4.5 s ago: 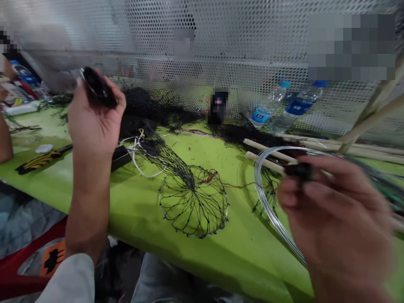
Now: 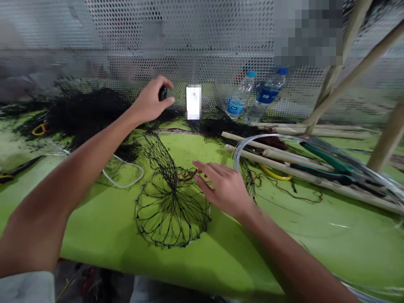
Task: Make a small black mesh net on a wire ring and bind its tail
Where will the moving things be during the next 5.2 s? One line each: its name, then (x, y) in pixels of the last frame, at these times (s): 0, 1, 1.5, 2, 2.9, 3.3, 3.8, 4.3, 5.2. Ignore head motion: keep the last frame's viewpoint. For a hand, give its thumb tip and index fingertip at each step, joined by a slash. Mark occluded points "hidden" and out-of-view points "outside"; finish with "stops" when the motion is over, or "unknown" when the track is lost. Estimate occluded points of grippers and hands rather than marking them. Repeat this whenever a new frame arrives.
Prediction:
black earbud case: (163, 93) hidden hidden hidden (166, 124) (167, 124) (164, 112) (155, 127) (148, 166)
left hand: (172, 103)/(168, 89) (190, 107)/(201, 109) (191, 117)/(201, 114) (190, 117)/(201, 115) (187, 114)/(198, 107) (172, 131)/(170, 123) (166, 107)/(167, 108) (154, 119)/(155, 118) (150, 140)/(159, 155)
right hand: (199, 176)/(193, 165) (192, 190)/(187, 191) (192, 192)/(188, 196) (192, 193)/(189, 198) (192, 191)/(190, 197) (194, 194)/(189, 196) (193, 190)/(188, 193) (191, 191)/(186, 194) (189, 192)/(185, 194)

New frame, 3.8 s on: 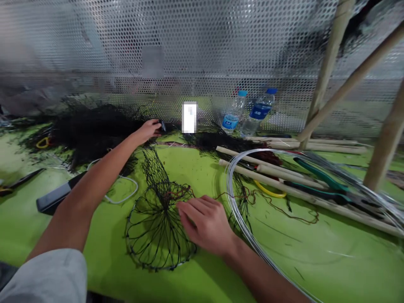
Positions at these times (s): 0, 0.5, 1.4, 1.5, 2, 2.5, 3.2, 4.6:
black earbud case: (161, 126) (149, 143) (137, 184) (137, 187) (136, 202) (136, 199) (131, 200) (160, 207)
left hand: (163, 122)/(164, 123) (148, 136)/(149, 135) (139, 160)/(150, 172) (139, 164)/(150, 173) (144, 182)/(153, 187) (142, 176)/(150, 183) (141, 179)/(147, 186) (168, 220)/(171, 205)
right hand: (182, 208)/(178, 211) (181, 209)/(176, 212) (179, 210)/(175, 212) (180, 209)/(176, 210) (181, 208)/(176, 208) (181, 208)/(176, 208) (185, 191)/(184, 191) (186, 124)/(200, 117)

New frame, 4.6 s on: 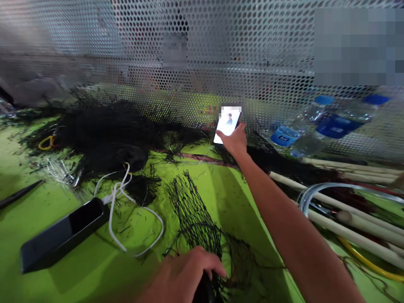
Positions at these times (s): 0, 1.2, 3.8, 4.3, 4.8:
black mesh net on wire ring: (202, 252) (202, 252) (198, 263) (196, 261) (194, 257)
black earbud case: (204, 290) (192, 147) hidden hidden hidden
reddish-brown string: (307, 287) (307, 287) outside (233, 261) (241, 281)
left hand: outside/(213, 273) (195, 152)/(196, 141) (199, 282)/(232, 293) (199, 287)/(217, 285) (175, 287)/outside
right hand: (216, 133)/(235, 125) (231, 173)/(235, 154) (355, 301)/(326, 260) (253, 290)/(240, 281) outside

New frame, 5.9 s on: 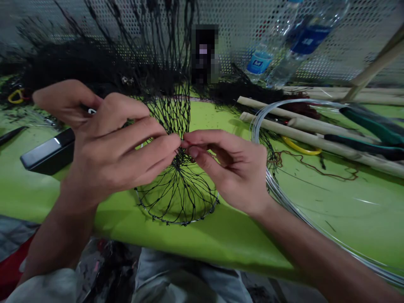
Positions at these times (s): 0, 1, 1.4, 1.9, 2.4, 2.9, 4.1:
reddish-brown string: (186, 145) (185, 156) (193, 150) (199, 139) (204, 138) (194, 150) (183, 137)
left hand: (165, 146)/(173, 142) (168, 147)/(189, 137) (172, 146)/(193, 132) (184, 140)/(195, 134) (192, 141)/(206, 141) (190, 148)/(192, 152) (181, 120)/(168, 118)
right hand: (190, 151)/(179, 139) (183, 157)/(182, 152) (193, 149)/(189, 148) (200, 145)/(200, 130) (203, 144)/(205, 128) (196, 152)/(195, 131) (208, 142)/(190, 140)

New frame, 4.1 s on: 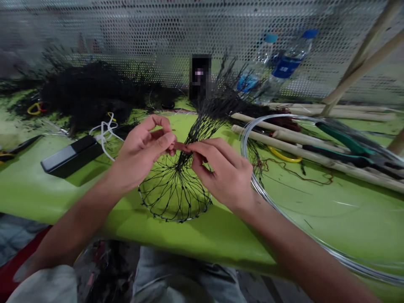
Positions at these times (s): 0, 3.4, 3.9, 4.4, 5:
reddish-brown string: (181, 146) (226, 138) (317, 200) (214, 205) (207, 201)
right hand: (200, 151)/(186, 149) (264, 84)/(253, 105) unknown

